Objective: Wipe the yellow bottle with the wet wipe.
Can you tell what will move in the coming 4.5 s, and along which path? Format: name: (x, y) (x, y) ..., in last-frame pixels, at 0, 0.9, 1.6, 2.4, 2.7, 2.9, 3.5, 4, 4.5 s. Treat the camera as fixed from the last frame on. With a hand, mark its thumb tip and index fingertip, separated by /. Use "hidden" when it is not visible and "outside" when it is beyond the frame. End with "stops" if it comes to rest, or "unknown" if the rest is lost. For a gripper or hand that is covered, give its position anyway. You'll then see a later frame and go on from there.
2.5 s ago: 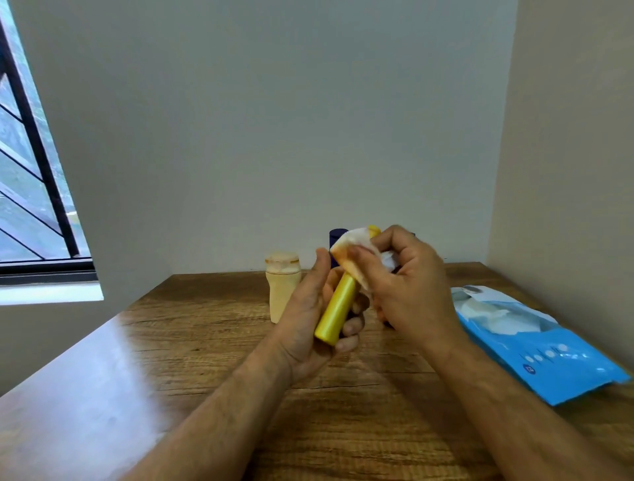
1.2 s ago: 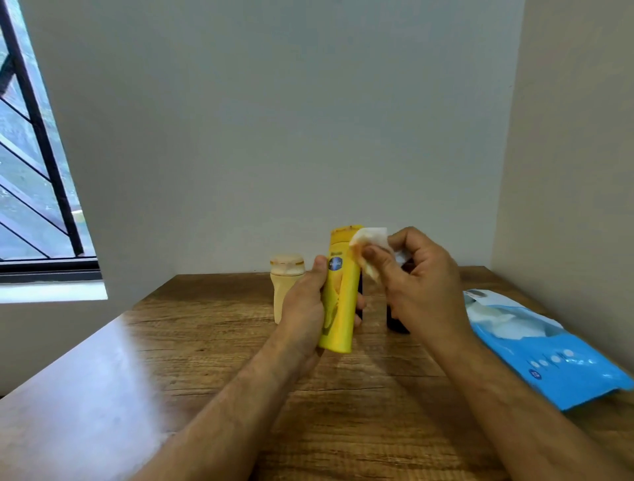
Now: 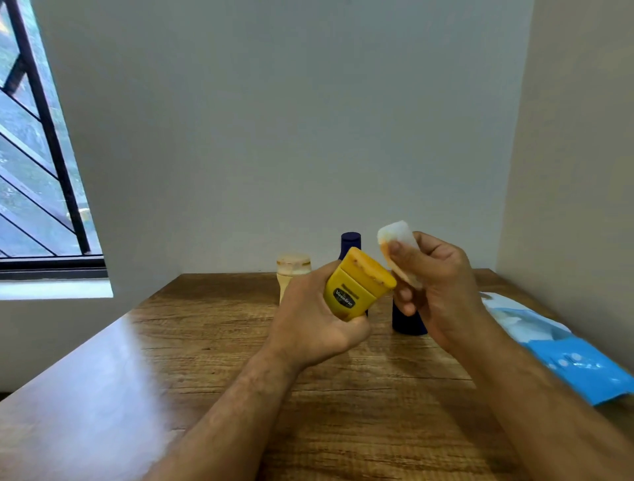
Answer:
yellow lotion bottle: (347, 296) (344, 296) (337, 288) (339, 290) (347, 299) (340, 291) (349, 287) (336, 257) (352, 258)
stained white wet wipe: (398, 248) (411, 254) (367, 250) (364, 260) (368, 268) (365, 258) (380, 240) (364, 251) (374, 230)
left hand: (369, 317)/(360, 301) (364, 316)/(357, 299) (359, 307)/(350, 286) (364, 310)/(352, 287) (367, 321)/(361, 300) (364, 313)/(356, 294) (387, 302)/(368, 280) (325, 252)/(335, 229) (361, 266)/(352, 237)
right hand: (384, 241)/(388, 253) (407, 239)/(407, 246) (372, 250)/(378, 236) (368, 259)/(361, 251) (368, 261)/(362, 258) (368, 253)/(361, 249) (392, 232)/(385, 229) (374, 249)/(365, 242) (390, 238)/(374, 234)

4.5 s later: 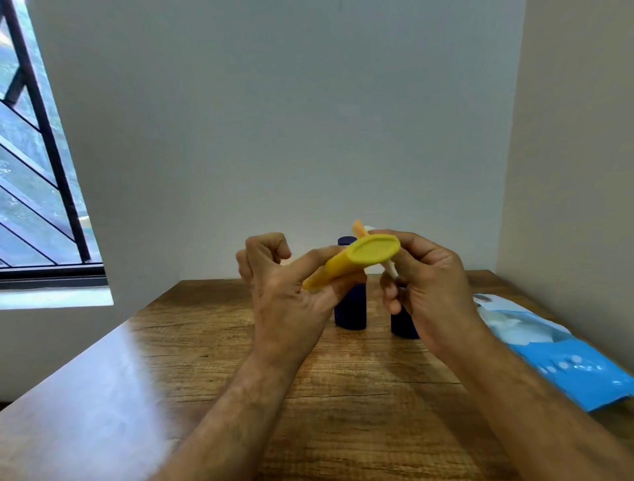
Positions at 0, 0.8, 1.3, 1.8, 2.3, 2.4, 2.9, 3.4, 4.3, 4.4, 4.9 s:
yellow lotion bottle: (347, 263) (314, 281) (317, 283) (324, 287) (337, 273) (344, 278) (336, 280) (336, 264) (335, 270) (316, 261) (342, 275)
stained white wet wipe: (369, 234) (352, 283) (352, 273) (365, 264) (382, 258) (386, 255) (354, 277) (361, 270) (363, 267) (349, 303) (354, 282)
left hand: (356, 271)/(346, 241) (321, 296)/(304, 269) (330, 298)/(308, 271) (345, 296)/(319, 274) (360, 289)/(340, 272) (366, 280)/(355, 262) (333, 267)/(355, 271) (326, 248)/(337, 243) (327, 244)/(347, 249) (312, 241)/(332, 249) (322, 254)/(352, 254)
right hand: (384, 242)/(368, 238) (352, 279)/(344, 266) (356, 269)/(346, 256) (369, 254)/(361, 245) (380, 245)/(374, 229) (387, 244)/(379, 223) (352, 276)/(357, 259) (359, 263)/(358, 246) (363, 258)/(357, 248) (342, 290)/(332, 283) (350, 272)/(342, 264)

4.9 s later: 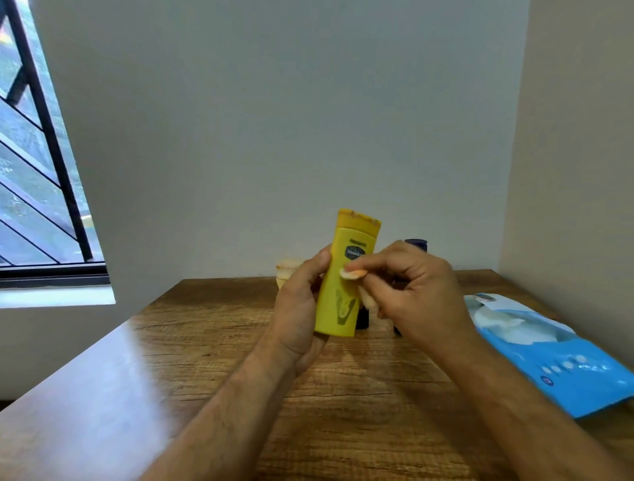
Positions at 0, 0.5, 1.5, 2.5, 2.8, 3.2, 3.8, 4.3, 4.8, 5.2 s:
yellow lotion bottle: (346, 275) (358, 291) (303, 256) (332, 287) (347, 299) (349, 301) (356, 298) (356, 292) (354, 285) (349, 277)
stained white wet wipe: (359, 282) (377, 261) (363, 278) (380, 255) (355, 260) (374, 255) (369, 248) (379, 262) (385, 260) (368, 252)
left hand: (326, 253)/(356, 254) (344, 272)/(378, 279) (292, 247)/(311, 230) (331, 290)/(369, 259) (352, 308)/(376, 288) (355, 308)/(382, 285) (384, 275)/(370, 262) (378, 298)/(361, 253) (367, 294)/(358, 250) (360, 290)/(350, 243)
right hand: (354, 271)/(346, 263) (375, 249)/(372, 241) (361, 261)/(357, 251) (382, 241)/(378, 231) (358, 261)/(357, 251) (373, 252)/(372, 248) (370, 248)/(367, 242) (372, 260)/(372, 256) (378, 257)/(379, 254) (370, 252)/(369, 247)

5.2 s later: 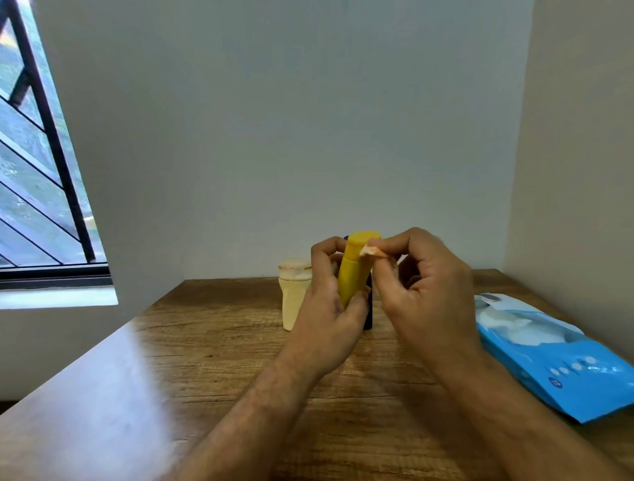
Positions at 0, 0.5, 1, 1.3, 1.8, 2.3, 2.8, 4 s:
yellow lotion bottle: (352, 278) (353, 286) (351, 276) (346, 291) (340, 299) (346, 299) (315, 275) (243, 284)
stained white wet wipe: (371, 252) (390, 253) (410, 248) (386, 247) (366, 261) (345, 289) (355, 298) (353, 309)
left hand: (363, 290)/(353, 243) (347, 309)/(360, 266) (361, 294)/(353, 249) (359, 287)/(353, 248) (358, 274)/(349, 252) (339, 270)/(373, 300) (307, 223)/(323, 246) (264, 283)/(228, 266)
right hand: (373, 252)/(372, 247) (384, 251)/(380, 242) (401, 237)/(397, 231) (386, 241)/(384, 230) (367, 261)/(365, 254) (352, 285)/(345, 280) (345, 291)/(342, 289) (341, 302)/(337, 299)

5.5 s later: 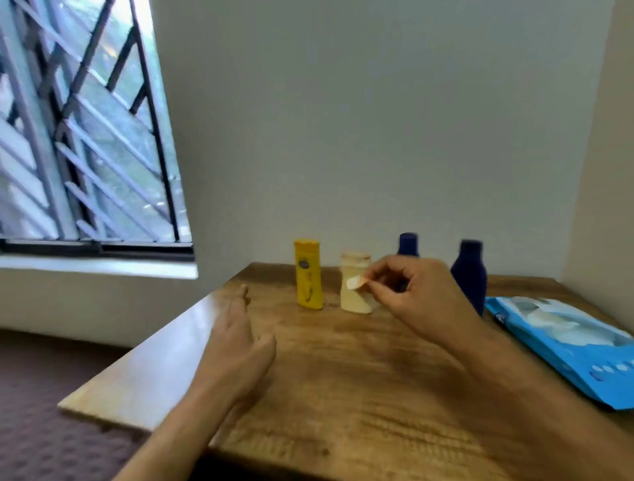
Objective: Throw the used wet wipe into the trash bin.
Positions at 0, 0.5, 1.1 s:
stained white wet wipe: (357, 284) outside outside
left hand: (266, 334)/(244, 283) outside outside
right hand: (362, 287)/(358, 281) outside outside

